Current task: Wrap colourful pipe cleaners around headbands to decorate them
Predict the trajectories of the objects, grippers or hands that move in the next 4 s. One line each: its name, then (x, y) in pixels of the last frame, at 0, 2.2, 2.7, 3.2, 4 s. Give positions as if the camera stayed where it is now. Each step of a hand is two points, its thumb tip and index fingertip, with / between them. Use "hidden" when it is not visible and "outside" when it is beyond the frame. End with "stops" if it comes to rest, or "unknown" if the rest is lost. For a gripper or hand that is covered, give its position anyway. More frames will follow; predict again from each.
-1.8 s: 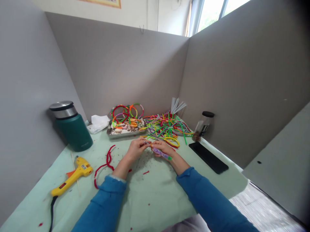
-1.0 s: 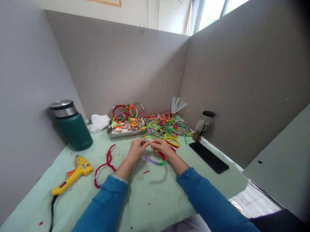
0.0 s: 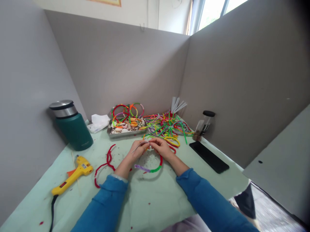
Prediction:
multicoloured wrapped headband: (151, 160) (163, 143) (170, 143) (165, 148) (165, 150)
orange pipe cleaner: (146, 137) (150, 140) (153, 155) (151, 158) (154, 162)
left hand: (150, 144)/(149, 149) (145, 144)/(140, 152) (151, 144)/(152, 139) (151, 146)/(154, 143) (152, 146)/(152, 145)
right hand: (151, 143)/(150, 142) (165, 133)/(167, 135) (157, 139)/(159, 141) (153, 144)/(153, 146) (153, 147)/(153, 146)

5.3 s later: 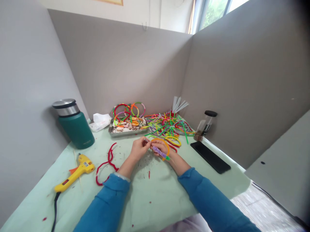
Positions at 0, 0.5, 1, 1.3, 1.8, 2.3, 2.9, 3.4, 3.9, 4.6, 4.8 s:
multicoloured wrapped headband: (161, 153) (156, 155) (155, 156) (155, 158) (153, 159) (153, 159) (153, 159) (152, 156) (113, 134) (109, 133) (110, 133)
orange pipe cleaner: (162, 141) (156, 129) (150, 126) (145, 129) (142, 133) (131, 142) (131, 143) (151, 139) (124, 135) stops
left hand: (151, 143)/(150, 144) (148, 143)/(149, 142) (151, 143)/(152, 141) (150, 143)/(152, 141) (151, 142)/(152, 142) (151, 143)/(152, 144) (150, 143)/(151, 146) (148, 138)/(148, 142) (121, 126)/(123, 128) (117, 123)/(119, 124) (118, 123)/(120, 124)
right hand: (151, 145)/(151, 145) (150, 145)/(150, 145) (152, 144)/(152, 144) (152, 144)/(152, 143) (154, 142)/(153, 142) (154, 143)/(153, 141) (153, 142)/(152, 141) (160, 135)/(158, 137) (182, 126)/(178, 130) (181, 127)/(178, 131) (180, 127)/(177, 131)

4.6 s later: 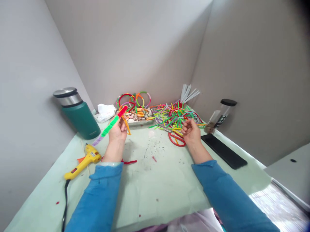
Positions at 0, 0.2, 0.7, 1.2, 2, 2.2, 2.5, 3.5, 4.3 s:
multicoloured wrapped headband: (112, 124) (113, 124) (160, 149) (157, 151) (167, 147) (178, 144) (177, 146) (170, 147) (160, 148)
orange pipe cleaner: (126, 124) (126, 125) (157, 136) (152, 141) (151, 144) (152, 149) (146, 150) (147, 138) (145, 134)
left hand: (120, 112)/(123, 114) (121, 113)/(124, 114) (157, 132)/(157, 137) (156, 130)/(155, 140) (157, 134)/(156, 140) (153, 132)/(153, 135) (159, 138)/(160, 133) (158, 135)/(155, 135) (156, 134)/(154, 134)
right hand: (192, 118)/(188, 122) (190, 118)/(186, 122) (168, 127)/(165, 131) (158, 135)/(156, 135) (161, 133)/(161, 134) (165, 133)/(164, 133) (162, 137)/(162, 137) (159, 139)/(158, 137) (157, 139)/(156, 137)

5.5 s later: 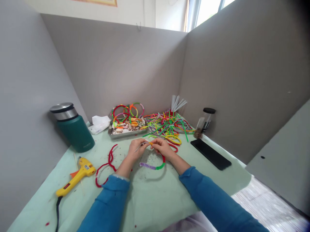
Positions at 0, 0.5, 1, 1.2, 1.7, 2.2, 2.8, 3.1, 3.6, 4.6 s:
multicoloured wrapped headband: (154, 159) (154, 160) (153, 160) (153, 160) (158, 158) (168, 154) (171, 152) (173, 150) (172, 149) (160, 152)
orange pipe cleaner: (150, 144) (140, 161) (142, 159) (143, 157) (146, 154) (156, 158) (160, 156) (164, 155) (163, 144) (156, 133)
left hand: (149, 144)/(149, 145) (150, 146)/(148, 149) (150, 145)/(149, 150) (151, 144)/(149, 150) (151, 146)/(152, 142) (152, 148)/(153, 145) (153, 150)/(154, 148) (153, 152)/(154, 150) (154, 150)/(152, 149) (152, 143)/(148, 145)
right hand: (152, 145)/(152, 144) (150, 145)/(150, 146) (151, 145)/(152, 146) (151, 145)/(152, 146) (153, 144)/(153, 146) (154, 147)/(153, 147) (154, 149)/(154, 150) (155, 151)/(153, 152) (155, 150)/(154, 151) (150, 146)/(151, 146)

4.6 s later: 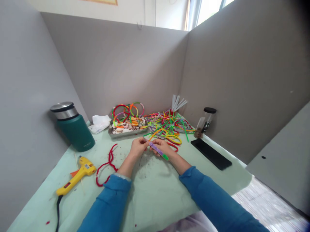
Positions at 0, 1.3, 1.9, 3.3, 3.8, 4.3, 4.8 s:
multicoloured wrapped headband: (160, 151) (153, 155) (157, 153) (153, 160) (158, 157) (156, 158) (154, 159)
orange pipe cleaner: (156, 132) (156, 129) (157, 133) (161, 136) (160, 136) (153, 142) (151, 145)

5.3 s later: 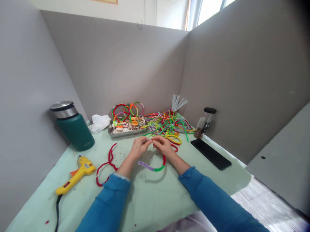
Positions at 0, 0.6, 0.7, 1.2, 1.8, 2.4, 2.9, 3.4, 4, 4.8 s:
multicoloured wrapped headband: (153, 159) (153, 158) (153, 157) (160, 157) (159, 158) (152, 159) (154, 158) (156, 158) (154, 159) (151, 160)
orange pipe cleaner: (151, 142) (146, 149) (146, 149) (148, 150) (155, 150) (145, 132) (143, 137) (150, 133) (151, 141) (148, 148)

